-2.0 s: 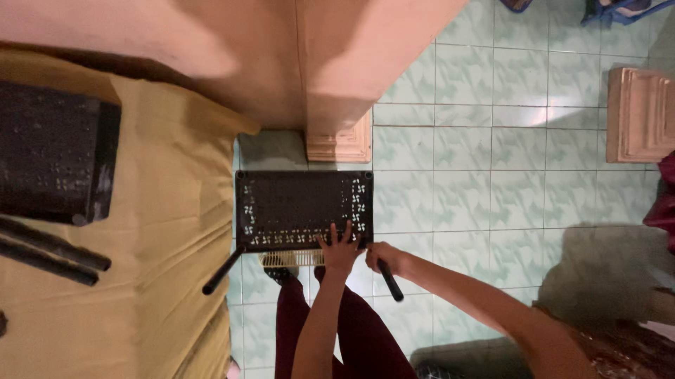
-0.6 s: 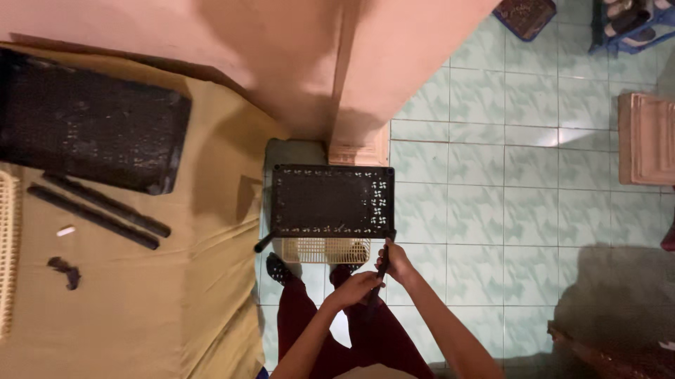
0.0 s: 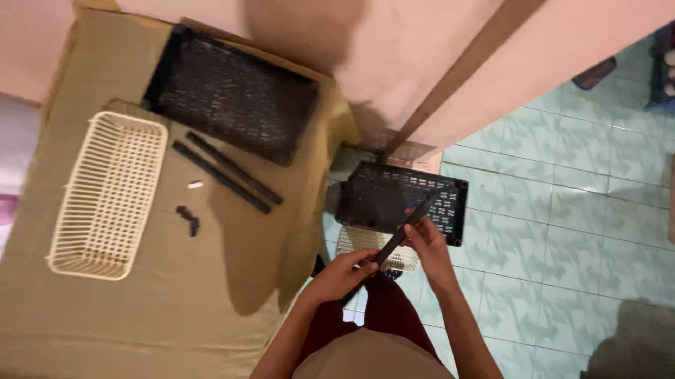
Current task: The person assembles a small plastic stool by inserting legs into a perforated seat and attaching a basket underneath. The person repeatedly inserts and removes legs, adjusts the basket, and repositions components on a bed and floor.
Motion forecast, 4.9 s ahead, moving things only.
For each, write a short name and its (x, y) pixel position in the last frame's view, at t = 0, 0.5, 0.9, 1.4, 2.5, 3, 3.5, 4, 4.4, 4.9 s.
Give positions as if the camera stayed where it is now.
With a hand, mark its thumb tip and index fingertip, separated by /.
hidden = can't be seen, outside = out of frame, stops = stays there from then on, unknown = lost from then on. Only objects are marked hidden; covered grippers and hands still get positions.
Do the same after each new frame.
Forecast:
black plastic tiered rack with cream side basket: (404, 204) (404, 204) (404, 204) (404, 204) (404, 204) (404, 204) (404, 204) (404, 204) (404, 204) (380, 212)
black plastic leg tube: (392, 244) (246, 219) (228, 206) (213, 180) (189, 179) (215, 181) stops
black plastic leg tube: (364, 223) (364, 223) (364, 223) (364, 223) (364, 223) (364, 223) (367, 224) (341, 248) (341, 270) (358, 282)
left hand: (375, 266)/(383, 255) (265, 236)/(264, 228) (249, 216)/(244, 208) (232, 208)/(203, 195) (235, 213)/(197, 197) (324, 247)/(322, 224) (366, 236)/(369, 226) (342, 249)/(342, 241) (345, 270)/(337, 258) (364, 285)/(358, 277)
right hand: (408, 227)/(407, 214) (266, 254)/(267, 231) (257, 238)/(257, 217) (258, 203)/(257, 187) (245, 210)/(237, 192) (329, 227)/(339, 207) (357, 219)/(358, 230) (327, 255)/(329, 254) (342, 286)/(333, 275) (404, 232)/(396, 231)

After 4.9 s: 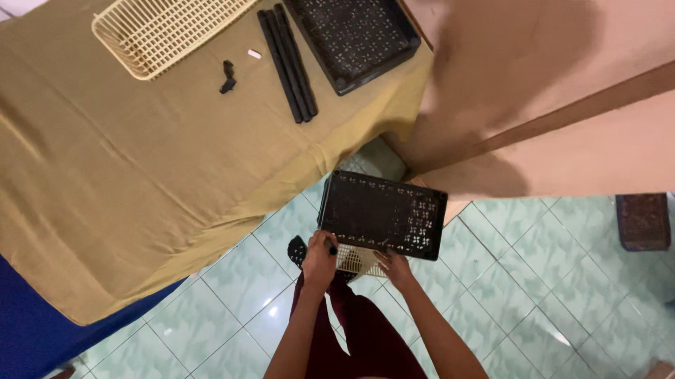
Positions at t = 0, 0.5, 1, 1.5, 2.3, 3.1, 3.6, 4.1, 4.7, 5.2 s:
black plastic tiered rack with cream side basket: (382, 215) (390, 206) (390, 213) (391, 215) (394, 213) (398, 217) (397, 216) (397, 217) (394, 212) (401, 214)
black plastic leg tube: (330, 246) (342, 249) (341, 272) (335, 280) (342, 284) (360, 283) (359, 296) (362, 302) (371, 306) (375, 310)
left hand: (333, 252)/(333, 241) (325, 233)/(317, 219) (340, 238)/(327, 211) (339, 243)/(326, 216) (349, 245)/(338, 220) (352, 254)/(343, 226) (353, 266)/(340, 243) (356, 262)/(342, 247) (352, 259)/(350, 245) (361, 257)/(371, 235)
right hand: (389, 245)/(381, 242) (367, 235)/(349, 251) (337, 245)/(342, 250) (329, 249)/(328, 251) (339, 251)/(339, 254) (356, 259)/(358, 259) (354, 269)/(355, 275) (353, 272)/(353, 279) (354, 282)/(355, 283) (367, 280)/(368, 280)

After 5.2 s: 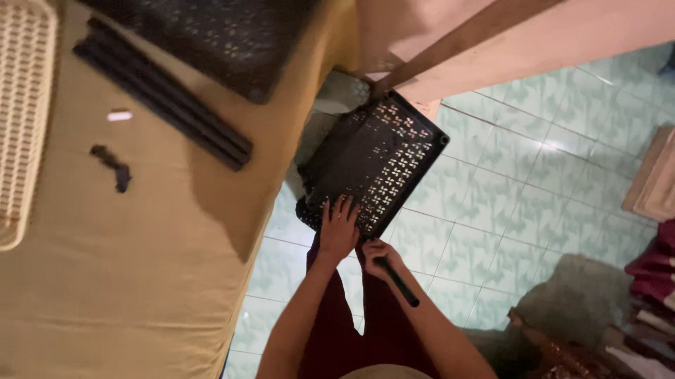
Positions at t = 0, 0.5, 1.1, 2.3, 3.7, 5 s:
black plastic tiered rack with cream side basket: (376, 168) (364, 172) (349, 180) (344, 183) stops
black plastic leg tube: (394, 278) (427, 271) (426, 276) (416, 275) (383, 224) (127, 126)
left hand: (357, 229)/(355, 202) (389, 237)/(380, 215) (379, 236)/(388, 199) (375, 236)/(383, 199) (379, 227)/(375, 210) (142, 142)/(123, 130)
right hand: (374, 240)/(375, 241) (398, 233)/(407, 242) (407, 257)/(411, 262) (410, 233)/(413, 239) (404, 221)/(400, 238) (197, 172)/(197, 147)

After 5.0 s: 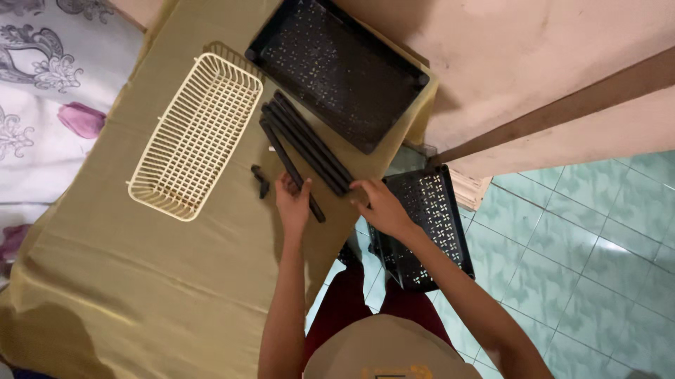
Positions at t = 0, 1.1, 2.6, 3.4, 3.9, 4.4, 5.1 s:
black plastic tiered rack with cream side basket: (424, 228) (424, 228) (426, 260) (455, 294) (472, 297) (466, 308) (470, 307)
black plastic leg tube: (291, 169) (307, 141) (338, 208) stops
left hand: (308, 180)/(294, 172) (356, 193)/(349, 178) (375, 269)/(365, 259) (447, 288)/(449, 297) (483, 246)/(496, 233) (476, 251)/(476, 251) (485, 248)/(481, 251)
right hand: (355, 204)/(355, 186) (420, 222)/(424, 215) (490, 272)/(488, 266) (504, 242)/(505, 252) (503, 243)/(508, 245) (498, 246)/(497, 246) (499, 253)/(500, 249)

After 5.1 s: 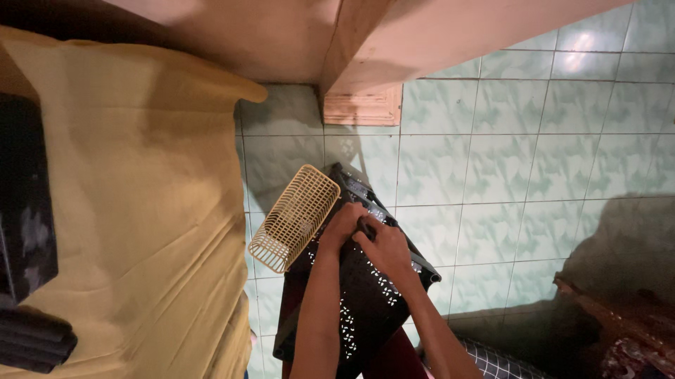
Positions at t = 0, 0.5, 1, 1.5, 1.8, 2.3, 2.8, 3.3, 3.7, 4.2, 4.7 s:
black plastic tiered rack with cream side basket: (359, 300) (353, 302) (351, 297) (347, 287) (347, 276) (374, 251) (383, 256) (383, 268) (402, 283) (397, 289) (396, 302)
left hand: (363, 213)/(361, 216) (355, 215)/(351, 216) (336, 204)/(332, 207) (314, 206)/(309, 210) (297, 207)/(303, 199) (302, 249)/(302, 230) (303, 256)/(309, 259) (308, 234)/(318, 199) (330, 242)/(329, 232) (336, 252)/(331, 247) (328, 247)/(322, 247)
right hand: (357, 237)/(364, 223) (345, 237)/(349, 220) (382, 260)/(412, 239) (391, 252)/(390, 250) (389, 233)/(390, 226) (379, 203)/(384, 201) (360, 209)/(368, 200) (333, 231)/(351, 210) (319, 241)/(323, 232) (315, 257)/(323, 250) (314, 271)/(323, 270)

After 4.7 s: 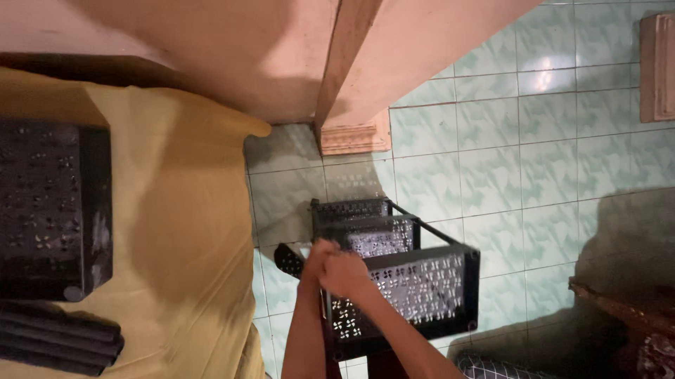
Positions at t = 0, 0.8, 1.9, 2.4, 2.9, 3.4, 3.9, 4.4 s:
black plastic tiered rack with cream side basket: (401, 295) (387, 269) (362, 254) (369, 255) (372, 261) (366, 268) (358, 271) (353, 274)
left hand: (331, 251)/(325, 251) (304, 239)/(306, 242) (304, 297)/(311, 278) (322, 197)/(321, 176) (313, 186)/(324, 190) (327, 212)/(325, 210) stops
right hand: (321, 271)/(329, 271) (327, 258)/(330, 240) (361, 178)/(355, 169) (351, 187)/(343, 177) (316, 199)/(320, 190) (310, 206)/(315, 205) stops

